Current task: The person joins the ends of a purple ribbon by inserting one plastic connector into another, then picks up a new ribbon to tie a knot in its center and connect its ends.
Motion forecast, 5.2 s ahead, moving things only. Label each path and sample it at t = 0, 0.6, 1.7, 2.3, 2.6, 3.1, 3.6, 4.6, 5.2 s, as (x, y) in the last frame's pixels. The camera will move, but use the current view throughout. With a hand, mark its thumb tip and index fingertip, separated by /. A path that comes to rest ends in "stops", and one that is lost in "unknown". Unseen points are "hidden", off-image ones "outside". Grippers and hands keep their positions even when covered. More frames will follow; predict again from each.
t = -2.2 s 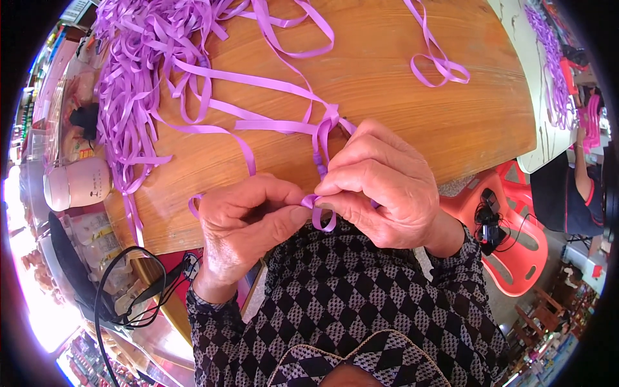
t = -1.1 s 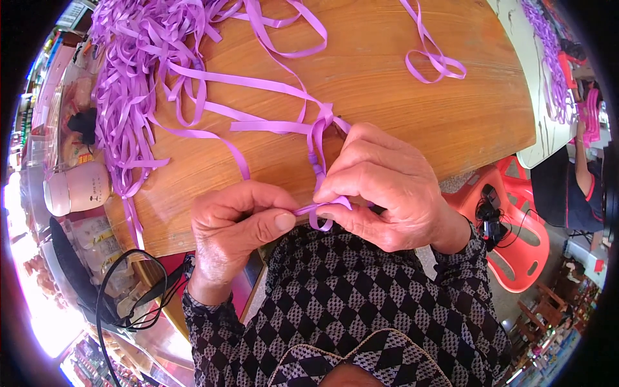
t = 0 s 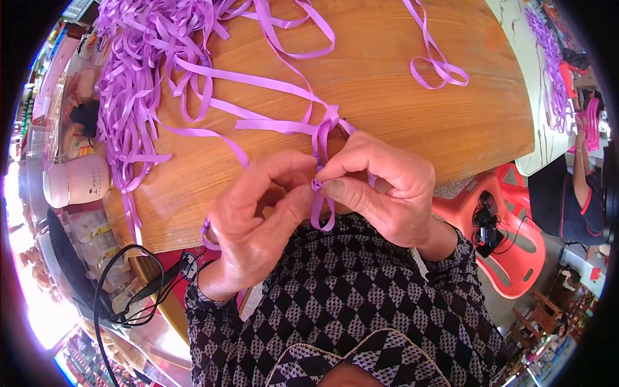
left hand: (309, 193)/(306, 171) (294, 192)/(294, 175) (300, 198)/(300, 192) (300, 196)/(302, 188) (298, 196)/(299, 191) (294, 185)/(300, 184) (294, 182)/(298, 181) (306, 194)/(306, 184) (308, 203)/(306, 184)
right hand: (327, 189)/(326, 176) (326, 187)/(325, 171) (336, 179)/(331, 178) (337, 179)/(332, 177) (335, 178)/(330, 177) (332, 182)/(329, 179) (305, 224)/(306, 165) (310, 209)/(316, 180) (329, 193)/(328, 181)

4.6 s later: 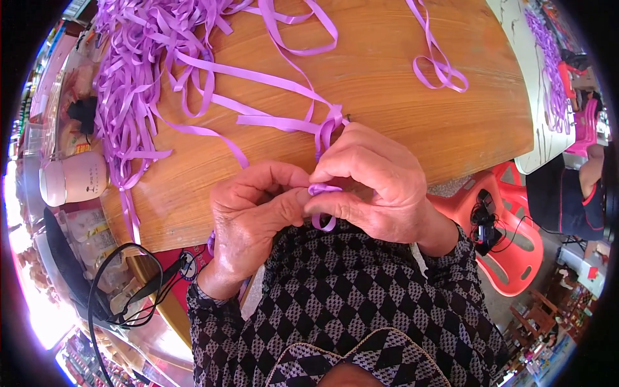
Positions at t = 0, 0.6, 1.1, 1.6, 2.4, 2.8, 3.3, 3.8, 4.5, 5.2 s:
left hand: (309, 191)/(309, 181) (311, 200)/(309, 181) (314, 193)/(314, 186) (309, 187)/(309, 179) (312, 189)/(314, 178) (310, 185)/(314, 181) (311, 187)/(311, 185) (313, 193)/(311, 190) (315, 195)/(314, 193) (312, 202)/(307, 199)
right hand: (313, 206)/(320, 177) (333, 190)/(332, 177) (323, 206)/(321, 175) (323, 204)/(321, 169) (324, 194)/(321, 168) (323, 196)/(320, 176) (333, 187)/(330, 178) (330, 199)/(331, 190) (329, 182)/(326, 181) (348, 188)/(338, 170)

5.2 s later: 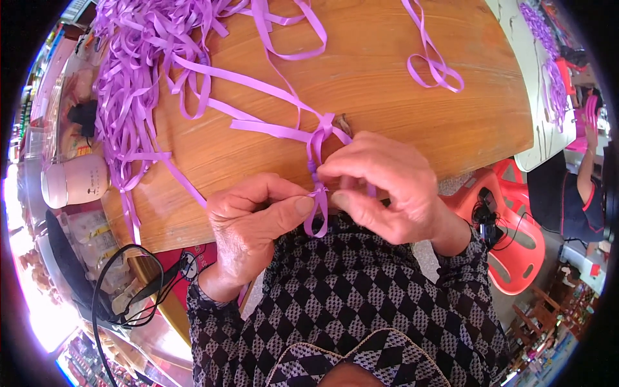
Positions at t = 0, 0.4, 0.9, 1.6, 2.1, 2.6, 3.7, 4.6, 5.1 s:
purple ribbon with plastic end connectors: (315, 193) (319, 200) (318, 166) (271, 164) (264, 149) (248, 139) (307, 64) (327, 92) (323, 75)
knotted purple ribbon loop: (319, 136) (319, 136) (319, 136) (309, 152) (305, 140) (293, 81) (299, 84) stops
left hand: (308, 200)/(304, 197) (314, 208)/(312, 206) (293, 208)/(292, 194) (252, 161)/(265, 158) (272, 149)/(272, 148) (237, 140)/(244, 136) (92, 153)/(97, 164) (109, 166)/(116, 162) (93, 153)/(99, 139)
right hand: (344, 186)/(333, 168) (340, 190)/(331, 186) (431, 108)/(420, 99) (311, 171)/(295, 123) (311, 147)/(303, 115) (324, 70)/(308, 33) (529, 83)/(528, 75) (535, 102)/(535, 97) (544, 114)/(541, 101)

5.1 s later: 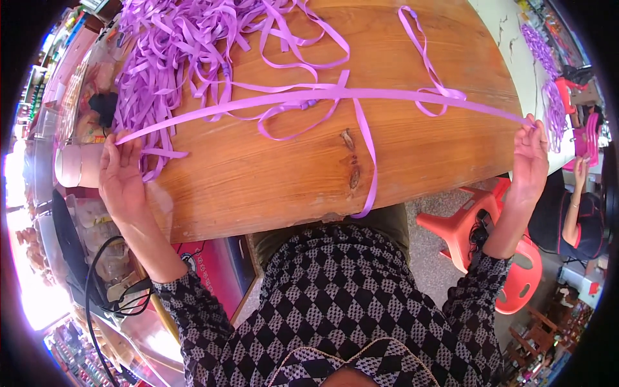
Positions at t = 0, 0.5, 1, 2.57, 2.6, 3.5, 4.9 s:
purple ribbon with plastic end connectors: (329, 94) (330, 129) (330, 128) (319, 130) stops
left hand: (108, 145)/(114, 133) (174, 136)/(187, 123) (316, 184)/(305, 133) (316, 194)/(317, 181) (316, 195)/(316, 181) (321, 195)/(318, 177) (324, 197)/(318, 181)
right hand: (536, 130)/(534, 118) (484, 118)/(475, 106) (332, 195)/(325, 165) (335, 192)/(342, 174) (338, 191)/(345, 171) (340, 196)/(332, 170) (335, 188)/(337, 178)

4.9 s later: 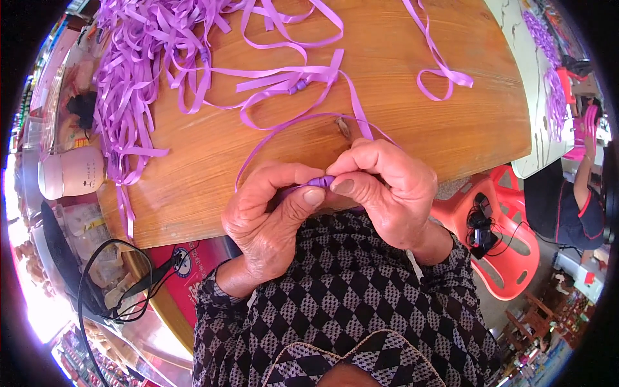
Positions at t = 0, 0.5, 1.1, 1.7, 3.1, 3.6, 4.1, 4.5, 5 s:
left hand: (320, 192)/(313, 174) (325, 198)/(313, 180) (328, 197)/(315, 175) (332, 198)/(321, 175) (323, 185)/(322, 172) (321, 187)/(321, 174) (319, 176)/(317, 168) (318, 180)/(317, 178) (314, 174)/(328, 192)
right hand: (332, 182)/(335, 170) (330, 187)/(339, 178) (327, 186)/(337, 175) (335, 193)/(344, 183) (338, 193)/(346, 171) (343, 182)/(347, 168) (328, 187)/(340, 169) (327, 191)/(341, 175) (329, 198)/(342, 184)

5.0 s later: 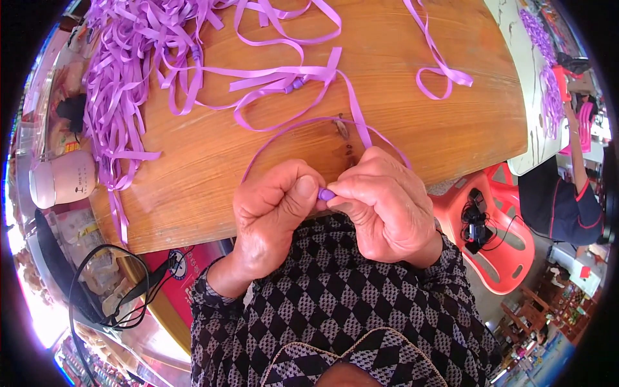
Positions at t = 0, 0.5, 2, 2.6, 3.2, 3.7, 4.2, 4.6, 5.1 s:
left hand: (312, 177)/(325, 195) (316, 178)/(313, 187) (316, 196)/(316, 182) (325, 202)/(318, 191) (318, 186)/(321, 173) (303, 164)/(319, 182) (303, 159)/(308, 188) (318, 168)/(308, 189) (302, 153)/(313, 180)
right hand: (328, 201)/(340, 187) (327, 194)/(339, 182) (330, 191)/(336, 174) (341, 205)/(339, 190) (341, 172)/(340, 157) (332, 175)/(334, 158) (325, 181)/(335, 166) (337, 185)/(338, 175) (331, 178)/(328, 164)

